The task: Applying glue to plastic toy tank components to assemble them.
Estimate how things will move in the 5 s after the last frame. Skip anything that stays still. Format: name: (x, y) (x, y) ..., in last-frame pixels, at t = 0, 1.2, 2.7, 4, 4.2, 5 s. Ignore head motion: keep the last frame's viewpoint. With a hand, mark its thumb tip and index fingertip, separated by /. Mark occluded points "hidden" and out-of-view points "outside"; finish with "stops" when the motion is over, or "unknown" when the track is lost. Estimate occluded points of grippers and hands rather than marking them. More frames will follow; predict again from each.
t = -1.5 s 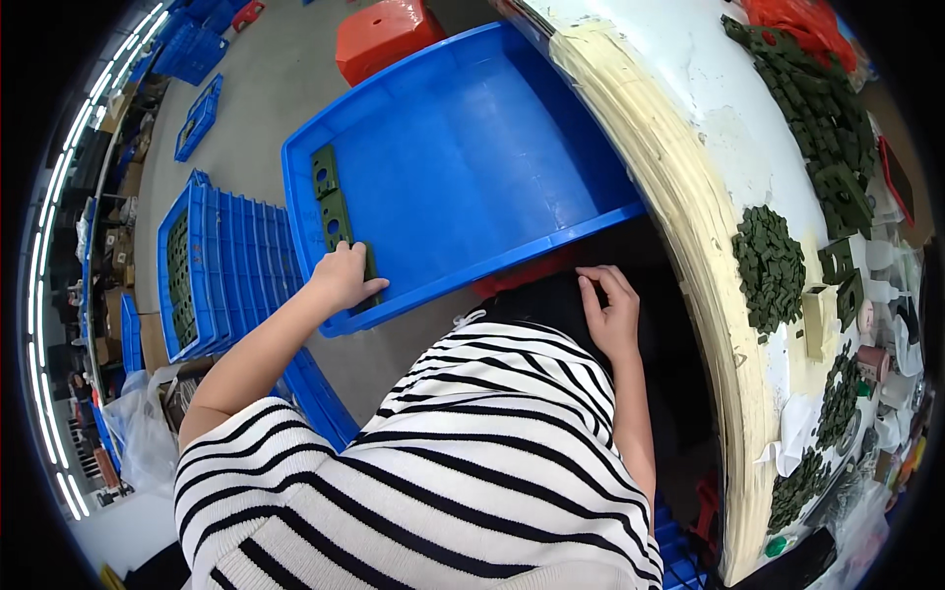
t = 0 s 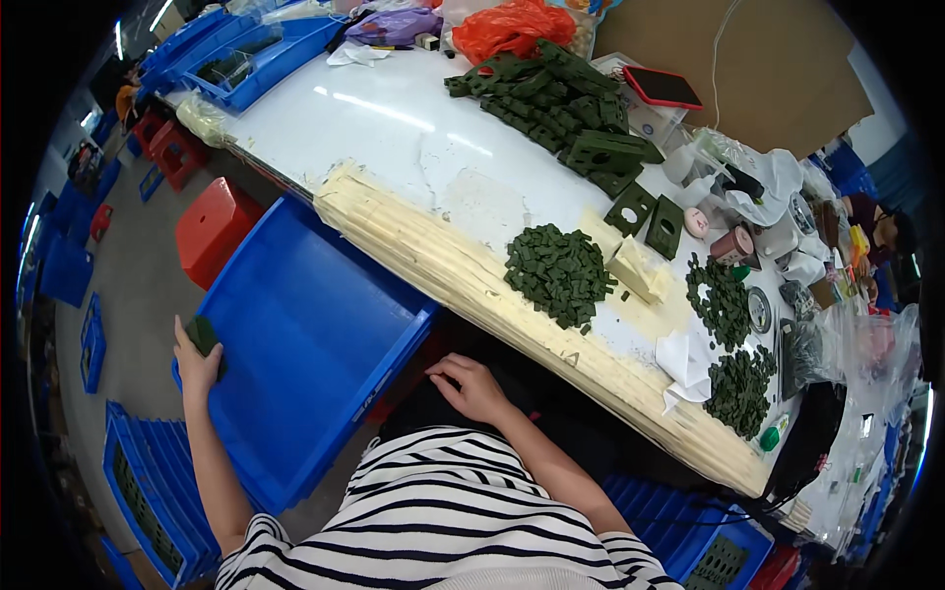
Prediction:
green plastic tank hull: (204, 339) (602, 22) (600, 120) (611, 158) (583, 141) (650, 163)
white and green glue bottle: (774, 432) (774, 432) (774, 432) (774, 432) (772, 429) (835, 430)
left hand: (213, 347)/(173, 313) (595, 47)/(600, 6) (613, 132)/(603, 99) (619, 189)/(629, 131) (597, 157)/(597, 129) (646, 203)/(661, 145)
right hand: (437, 380)/(434, 373) (442, 374)/(436, 366) (712, 402)/(712, 408) (721, 413)/(715, 421) (784, 434)/(796, 410) (833, 406)/(845, 410)

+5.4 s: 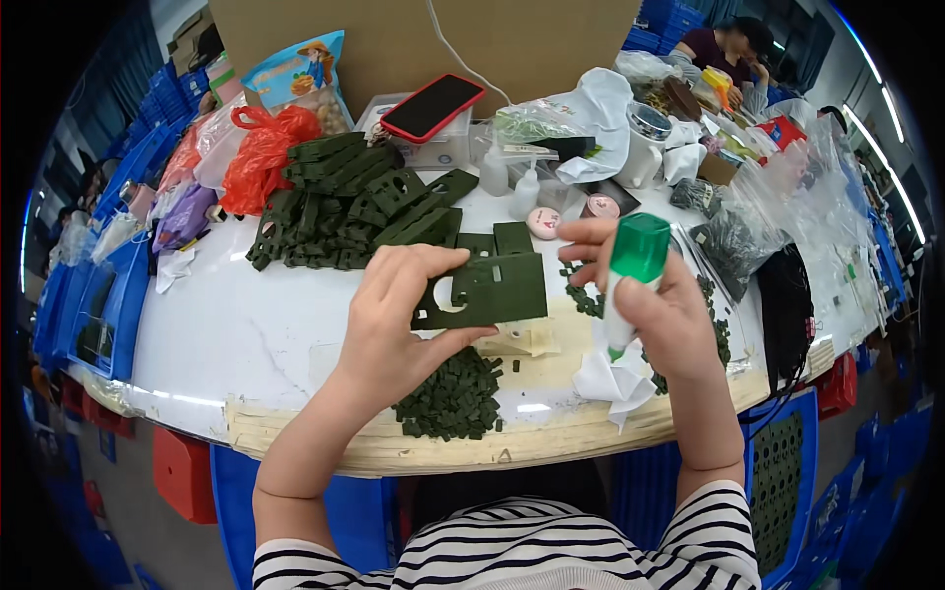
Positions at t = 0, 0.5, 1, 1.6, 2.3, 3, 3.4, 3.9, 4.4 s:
green plastic tank hull: (481, 291) (487, 314) (486, 311) (491, 319) stops
white and green glue bottle: (632, 277) (578, 298) (618, 269) (610, 271) (604, 276) stops
left hand: (478, 326)/(462, 259) (491, 359)/(462, 250) (492, 358)/(467, 275) (494, 361)/(472, 288) (495, 362)/(471, 288) unknown
right hand: (607, 287)/(586, 237) (555, 302)/(541, 282) (620, 253)/(598, 239) (613, 274)/(584, 247) (605, 284)/(583, 249) (602, 284)/(583, 251) unknown

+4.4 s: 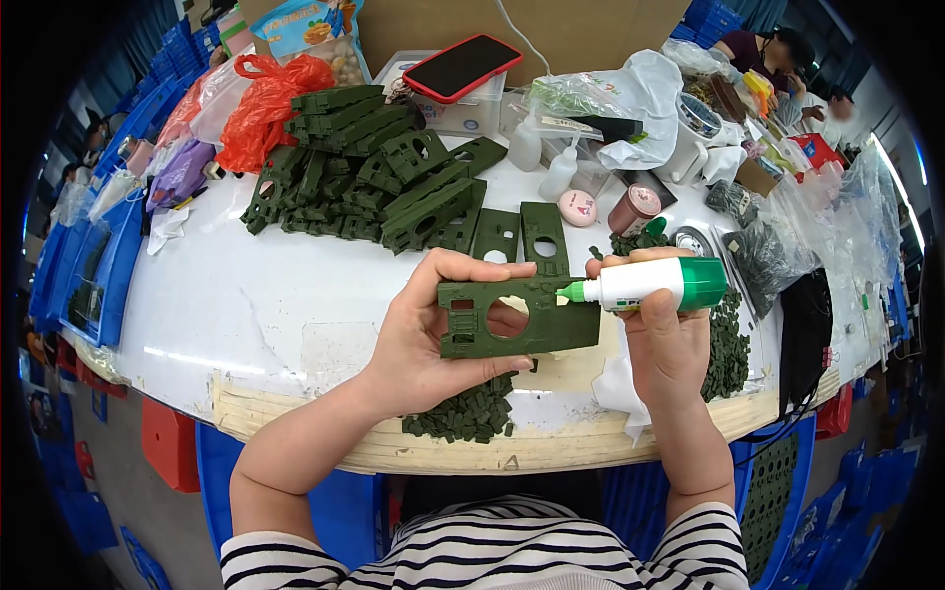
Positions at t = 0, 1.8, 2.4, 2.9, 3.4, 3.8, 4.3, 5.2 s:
green plastic tank hull: (520, 317) (518, 315) (510, 310) (531, 355) (541, 378) stops
white and green glue bottle: (651, 285) hidden (662, 273) (650, 286) (630, 301) stops
left hand: (523, 371)/(500, 275) (518, 366)/(501, 278) (508, 366)/(484, 252) (507, 336)/(540, 266) (532, 366)/(565, 295) stops

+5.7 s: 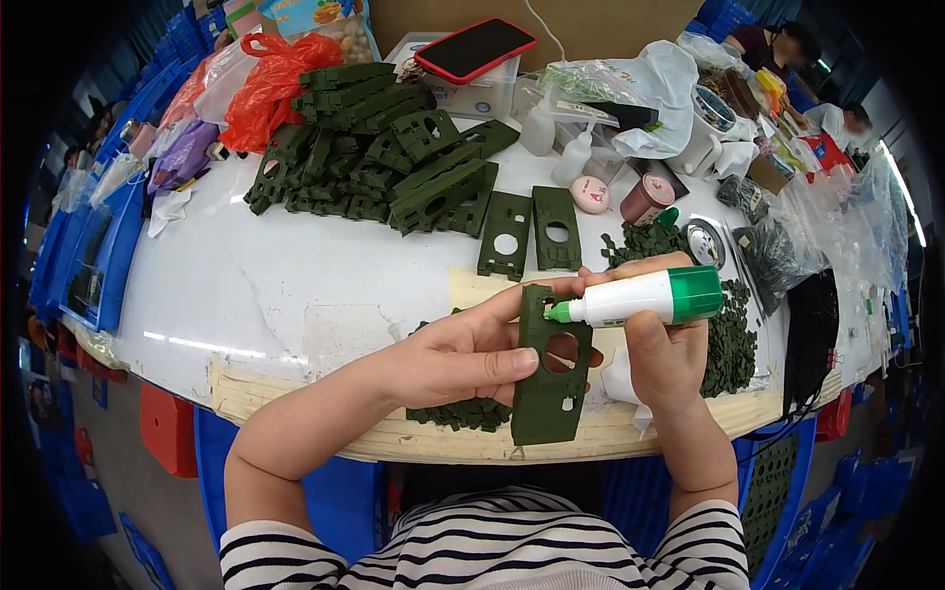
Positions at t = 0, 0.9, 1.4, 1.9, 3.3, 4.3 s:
green plastic tank hull: (552, 364) (541, 357) (542, 360) (543, 359) (539, 350) (527, 325)
white and green glue bottle: (644, 298) (680, 270) (672, 275) hidden (668, 271) (685, 253)
left hand: (547, 351)/(579, 287) (531, 347)/(568, 276) (536, 353)/(575, 277) (534, 349)/(576, 272) (525, 331)/(574, 269) (500, 301)/(555, 238)
right hand: (640, 321)/(623, 269) (705, 279)/(655, 251) (685, 286)/(652, 251) unknown

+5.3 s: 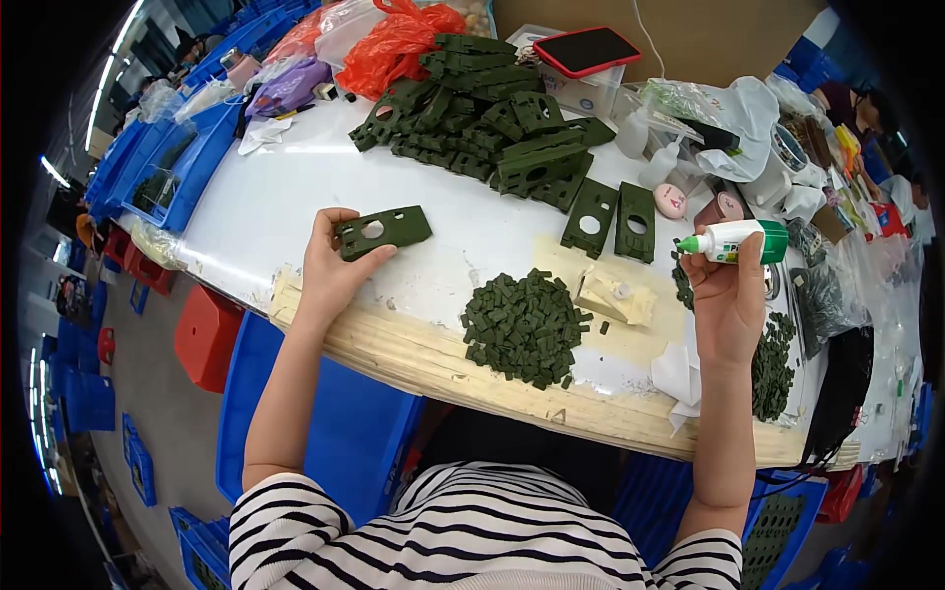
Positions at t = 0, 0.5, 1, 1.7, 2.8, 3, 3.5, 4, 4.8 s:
green plastic tank hull: (384, 232) (390, 209) stops
white and green glue bottle: (737, 243) (738, 241) (768, 248) (732, 270) (720, 265) stops
green plastic tank hull: hidden hidden (565, 82) (610, 278) stops
left hand: (390, 251)/(358, 217) (488, 66)/(428, 20) (563, 109)/(538, 26) (590, 311)/(613, 236) stops
right hand: (755, 237)/(728, 222) (752, 236)/(730, 221) (796, 251)/(760, 229) (749, 281)/(717, 243) (728, 269)/(707, 240) (727, 269)/(707, 242) (727, 268)/(706, 241) (740, 266)/(707, 239) (730, 268)/(700, 245)

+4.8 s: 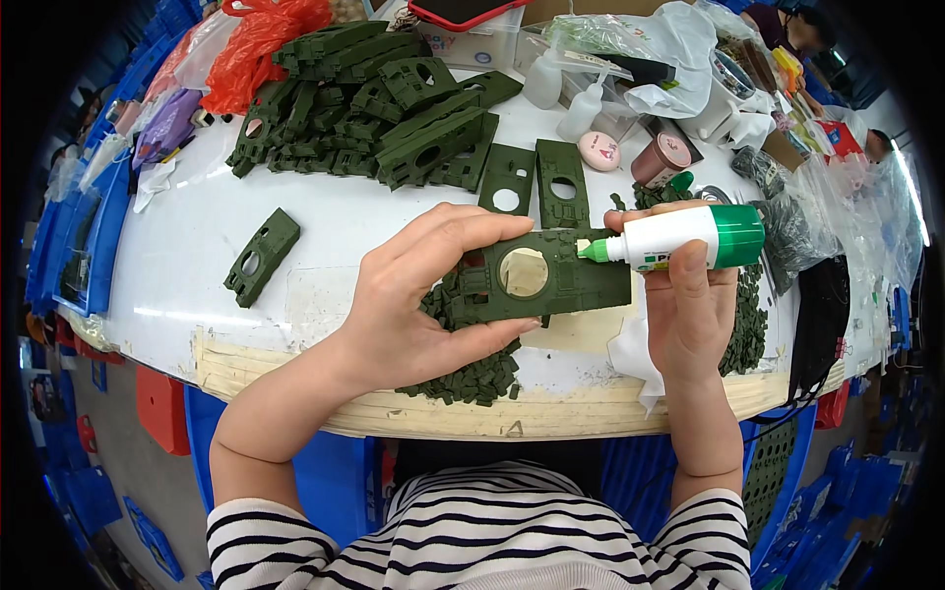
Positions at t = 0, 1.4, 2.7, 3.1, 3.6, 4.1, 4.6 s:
white and green glue bottle: (679, 239) (665, 259) (633, 273) (638, 269) (633, 277) (632, 277) (673, 254)
green plastic tank hull: (539, 274) (536, 345) hidden (539, 356) stops
left hand: (521, 321)/(525, 226) (530, 322)/(560, 248) unknown
right hand: (696, 247)/(651, 214) (696, 283)/(636, 230) (644, 301)/(609, 238) (659, 295)/(614, 241) (647, 305)/(611, 243) (645, 304)/(609, 245) (709, 271)/(647, 230)

